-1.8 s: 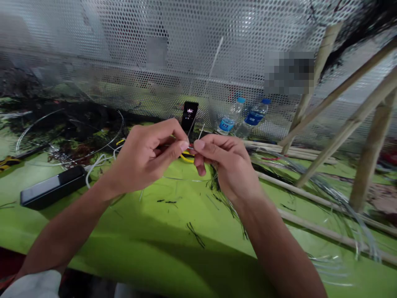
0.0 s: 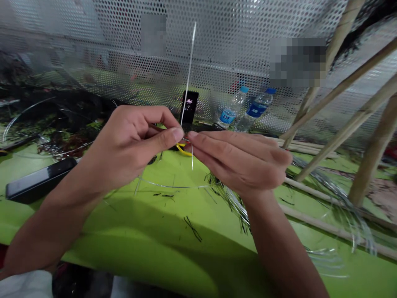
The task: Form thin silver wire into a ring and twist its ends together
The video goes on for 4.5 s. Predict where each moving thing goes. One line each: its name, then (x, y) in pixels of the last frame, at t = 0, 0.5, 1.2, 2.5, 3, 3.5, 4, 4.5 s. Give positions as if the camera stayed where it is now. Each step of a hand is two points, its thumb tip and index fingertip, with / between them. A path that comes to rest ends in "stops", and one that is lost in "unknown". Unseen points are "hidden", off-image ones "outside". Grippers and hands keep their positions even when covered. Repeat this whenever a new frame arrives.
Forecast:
left hand: (186, 134)/(181, 147) (188, 134)/(181, 145) (185, 139)/(176, 144) (191, 132)/(180, 141) (188, 136)/(177, 143) (189, 137)/(181, 144) (191, 134)/(181, 139) (190, 129)/(177, 137)
right hand: (193, 146)/(181, 149) (188, 130)/(190, 145) (194, 143)/(183, 137) (187, 126)/(187, 140) (193, 141)/(187, 127) (187, 153)/(185, 162) (190, 139)/(186, 142) (192, 133)/(188, 121)

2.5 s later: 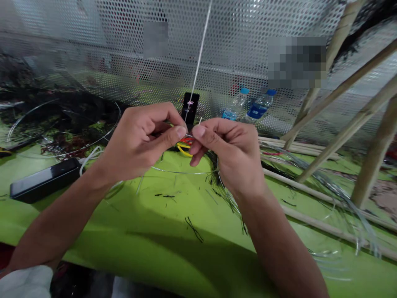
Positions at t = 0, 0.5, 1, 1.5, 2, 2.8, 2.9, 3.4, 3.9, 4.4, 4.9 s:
thin silver wire ring: (189, 135) (188, 137) (190, 140) (187, 134) (185, 132) (186, 133) (185, 133) (186, 134) (191, 135) (183, 130) (186, 131)
left hand: (193, 131)/(183, 140) (190, 135)/(179, 143) (191, 136)/(183, 144) (193, 133)/(184, 138) (192, 129)/(180, 137) (186, 126)/(180, 138) (182, 126)/(178, 136) (182, 127)/(179, 139) (186, 133)/(182, 141) (184, 127)/(176, 136) (183, 128)/(178, 140)
right hand: (189, 126)/(190, 139) (195, 141)/(189, 127) (190, 152)/(188, 161) (192, 139)/(189, 141) (194, 133)/(190, 121) (197, 139)/(188, 134) (198, 141)/(187, 136) (194, 141)/(186, 137) (191, 130)/(196, 141) (194, 134)/(187, 130) (195, 134)/(183, 131)

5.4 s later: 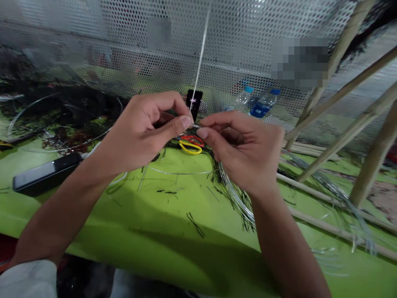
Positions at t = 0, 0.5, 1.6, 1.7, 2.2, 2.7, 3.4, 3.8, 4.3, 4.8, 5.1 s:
thin silver wire ring: (195, 126) (209, 151) (179, 215) (180, 216) (195, 214) (214, 193) (199, 197) (199, 197) (189, 209) (193, 207) (197, 205)
left hand: (192, 124)/(188, 133) (207, 146)/(210, 151) (179, 223)/(172, 215) (180, 223)/(175, 216) (190, 217)/(187, 213) (205, 190)/(197, 186) (197, 198)/(200, 190) (196, 199)/(195, 203) (194, 213)/(188, 217) (189, 210)/(189, 208) (193, 210)/(192, 203)
right hand: (200, 129)/(199, 129) (219, 148)/(211, 166) (189, 220)/(186, 227) (191, 222)/(187, 229) (204, 221)/(205, 235) (223, 201)/(219, 210) (205, 200)/(203, 207) (204, 200)/(202, 208) (201, 212)/(195, 218) (203, 209)/(199, 216) (206, 208)/(202, 217)

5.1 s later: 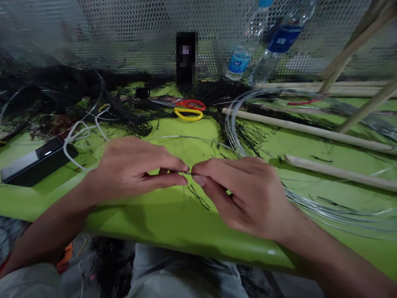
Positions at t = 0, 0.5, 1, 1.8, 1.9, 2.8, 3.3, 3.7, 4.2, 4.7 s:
thin silver wire ring: (189, 173) (182, 179) (180, 179) (192, 158) (190, 158) (193, 156) (190, 164) (188, 170) (188, 166) (190, 163)
left hand: (184, 179)/(181, 170) (175, 175)/(175, 184) (174, 177)/(173, 187) (190, 164)/(189, 167) (187, 163)/(188, 167) (189, 164)/(188, 151) (190, 167)/(186, 163) (179, 167)/(177, 172) (184, 164)/(186, 167) (188, 161)/(186, 162)
right hand: (200, 175)/(197, 186) (193, 180)/(188, 185) (193, 181)/(186, 187) (202, 163)/(196, 169) (201, 164)/(195, 170) (203, 159)/(198, 168) (201, 167)/(197, 177) (197, 172)/(195, 186) (199, 169)/(193, 178) (199, 165)/(195, 174)

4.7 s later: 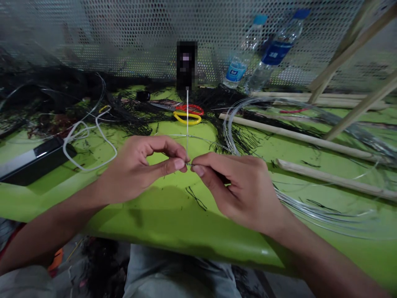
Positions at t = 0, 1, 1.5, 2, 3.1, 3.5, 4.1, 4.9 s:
thin silver wire ring: (189, 164) (182, 182) (184, 180) (185, 175) (192, 170) (183, 180) (187, 179) (189, 167)
left hand: (188, 162)/(185, 164) (179, 190)/(173, 187) (178, 180)/(169, 182) (182, 176)/(179, 176) (181, 175)/(197, 175) (184, 180)/(176, 190) (178, 181)/(176, 178) (188, 169)/(187, 166)
right hand: (198, 166)/(194, 175) (195, 182)/(187, 190) (197, 183)/(189, 191) (198, 176)/(192, 183) (198, 172)/(195, 180) (196, 181)/(190, 188) (196, 182)/(192, 190) (198, 171)/(194, 178)

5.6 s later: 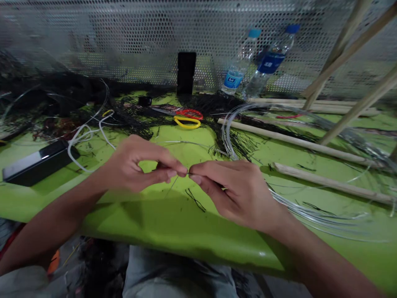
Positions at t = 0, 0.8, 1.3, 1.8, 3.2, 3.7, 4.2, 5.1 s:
thin silver wire ring: (187, 173) (187, 174) (189, 169) (189, 177) (187, 175) (186, 174) (189, 168) (182, 184)
left hand: (178, 173)/(187, 176) (178, 175)/(175, 176) (186, 168)/(187, 171) (178, 183)/(182, 185) (182, 175)/(172, 174) (182, 169)/(183, 177) (182, 165)/(187, 167) (181, 190)/(173, 192)
right hand: (196, 176)/(192, 183) (194, 176)/(192, 185) (196, 170)/(192, 176) (197, 180)/(195, 187) (195, 175)/(193, 184) (195, 175)/(192, 183) (199, 169)/(195, 176) (196, 186)/(190, 194)

